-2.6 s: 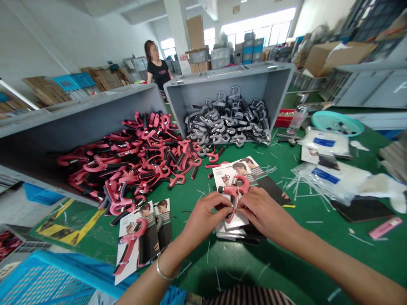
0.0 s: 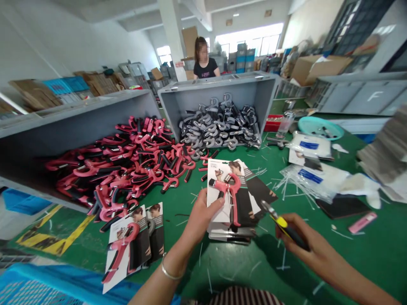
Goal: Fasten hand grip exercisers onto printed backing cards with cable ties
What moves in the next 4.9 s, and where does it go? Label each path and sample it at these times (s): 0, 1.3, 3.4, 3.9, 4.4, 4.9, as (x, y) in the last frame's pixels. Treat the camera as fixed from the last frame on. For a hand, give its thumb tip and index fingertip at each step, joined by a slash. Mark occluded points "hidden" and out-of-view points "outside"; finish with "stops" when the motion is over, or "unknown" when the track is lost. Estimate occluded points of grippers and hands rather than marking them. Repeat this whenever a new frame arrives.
pink and black hand grip exerciser: (231, 190) (217, 184) (93, 256) stops
printed backing card: (230, 194) (212, 187) (95, 258) stops
yellow and black cutting pliers: hidden (239, 218) (280, 241) stops
printed backing card: hidden (241, 184) (241, 184) (225, 189) (222, 188) (224, 191)
white cable tie: hidden hidden hidden (287, 194) (240, 198) (244, 198)
left hand: (222, 198)/(217, 191) (212, 201)/(208, 194) (203, 199)/(195, 191) (207, 190)/(207, 181) (232, 206)/(236, 201) (211, 198)/(205, 188)

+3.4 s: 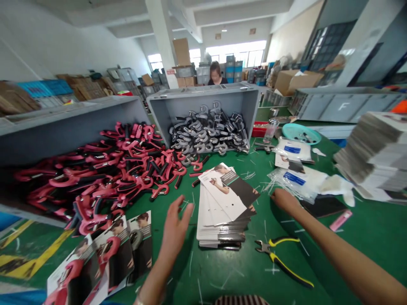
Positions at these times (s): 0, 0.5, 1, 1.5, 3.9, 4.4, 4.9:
printed backing card: (228, 191) (212, 193) (209, 193) (212, 196) (199, 210) stops
white cable tie: hidden (271, 195) (226, 201) (230, 201) (191, 202) stops
left hand: (191, 205)/(184, 197) (196, 196)/(196, 187) (219, 210)/(223, 205) (199, 203)/(194, 194) (185, 215)/(185, 212) (189, 212)/(187, 216) unknown
right hand: (269, 196)/(273, 197) (276, 197)/(270, 192) (229, 184)/(226, 188) (228, 194)/(227, 197) (193, 200)/(191, 204) (198, 202)/(189, 207) (193, 205)/(192, 207)

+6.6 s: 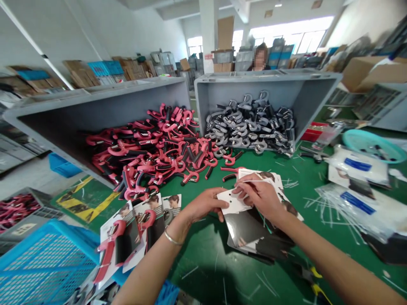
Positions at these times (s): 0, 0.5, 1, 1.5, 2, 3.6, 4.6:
printed backing card: (243, 217) (243, 215) (243, 218) (244, 219) (244, 217) (275, 214) (276, 226)
pink and black hand grip exerciser: (231, 172) (231, 172) (231, 172) (231, 172) (231, 172) (238, 157) (270, 212)
white cable tie: (237, 191) (231, 197) (231, 195) (231, 197) (230, 198) (282, 238) hidden
left hand: (232, 206)/(235, 199) (227, 200)/(226, 195) (224, 216)/(227, 216) (229, 208)/(232, 203) (231, 206)/(223, 193) (234, 213)/(235, 209) (266, 198)/(270, 193)
right hand: (242, 183)/(237, 185) (232, 192)/(230, 194) (235, 190)/(232, 192) (239, 194)/(231, 198) (233, 200)/(232, 201) (243, 154)/(244, 151) (294, 231)/(288, 230)

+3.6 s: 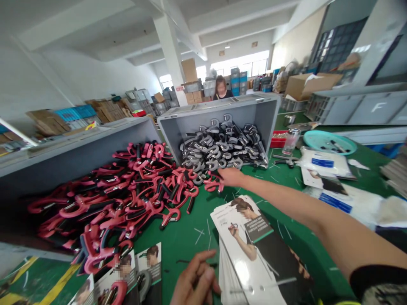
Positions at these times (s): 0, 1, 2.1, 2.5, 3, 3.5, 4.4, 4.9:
printed backing card: (258, 250) (263, 266) (262, 271) (264, 274) (258, 257) (252, 257) (258, 263) (259, 264)
pink and black hand grip exerciser: (216, 181) (253, 247) (255, 248) (257, 250) (252, 246) (249, 246) (252, 249) (253, 250)
white cable tie: hidden hidden (256, 250) (258, 256) (260, 263) hidden hidden hidden
white cable tie: (270, 284) hidden hidden hidden hidden (240, 301) (268, 292) (268, 299)
left hand: (212, 266)/(216, 254) (243, 234)/(247, 226) (256, 249)/(259, 247) (262, 248)/(264, 253) outside/(270, 274) outside/(242, 300) (267, 302)/(268, 300) outside
right hand: (218, 179)/(219, 175) (278, 274)/(272, 274) (263, 259)/(260, 266) (263, 248)/(256, 247) (273, 261)/(269, 263) (278, 295)/(279, 303) (282, 297)/(282, 300) (277, 302)/outside

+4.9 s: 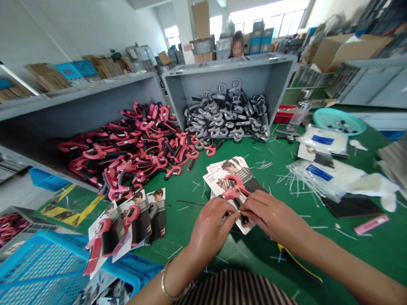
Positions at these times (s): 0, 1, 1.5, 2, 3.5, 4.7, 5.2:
yellow and black cutting pliers: (281, 246) (281, 246) (280, 234) (307, 212) (248, 172) (239, 193) (255, 206)
printed backing card: (238, 197) (235, 189) (238, 192) (234, 178) (232, 175) (216, 159) (173, 182)
pink and black hand grip exerciser: (235, 188) (237, 179) (235, 179) (239, 174) (234, 170) (212, 156) (166, 181)
white cable tie: (239, 212) (238, 203) hidden hidden hidden hidden hidden
left hand: (238, 213)/(237, 216) (219, 208)/(222, 201) (226, 196)/(218, 177) (225, 177)/(221, 175) (225, 174)/(221, 167) (216, 177)/(213, 171) unknown
right hand: (244, 212)/(245, 215) (259, 206)/(255, 205) (291, 246)/(284, 233) (304, 229)/(285, 222) (267, 172)/(246, 162) (244, 199)/(238, 190) unknown

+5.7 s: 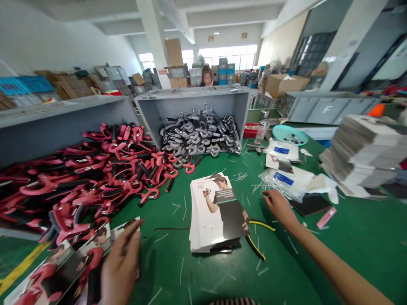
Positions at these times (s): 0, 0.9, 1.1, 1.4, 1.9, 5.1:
printed backing card: (219, 209) (219, 209) (219, 209) (216, 206) (214, 206) (192, 210)
right hand: (264, 197)/(262, 196) (226, 185)/(227, 187) (220, 179)/(221, 181) (228, 176)/(227, 178) (238, 188)/(239, 186) (192, 200)/(185, 203)

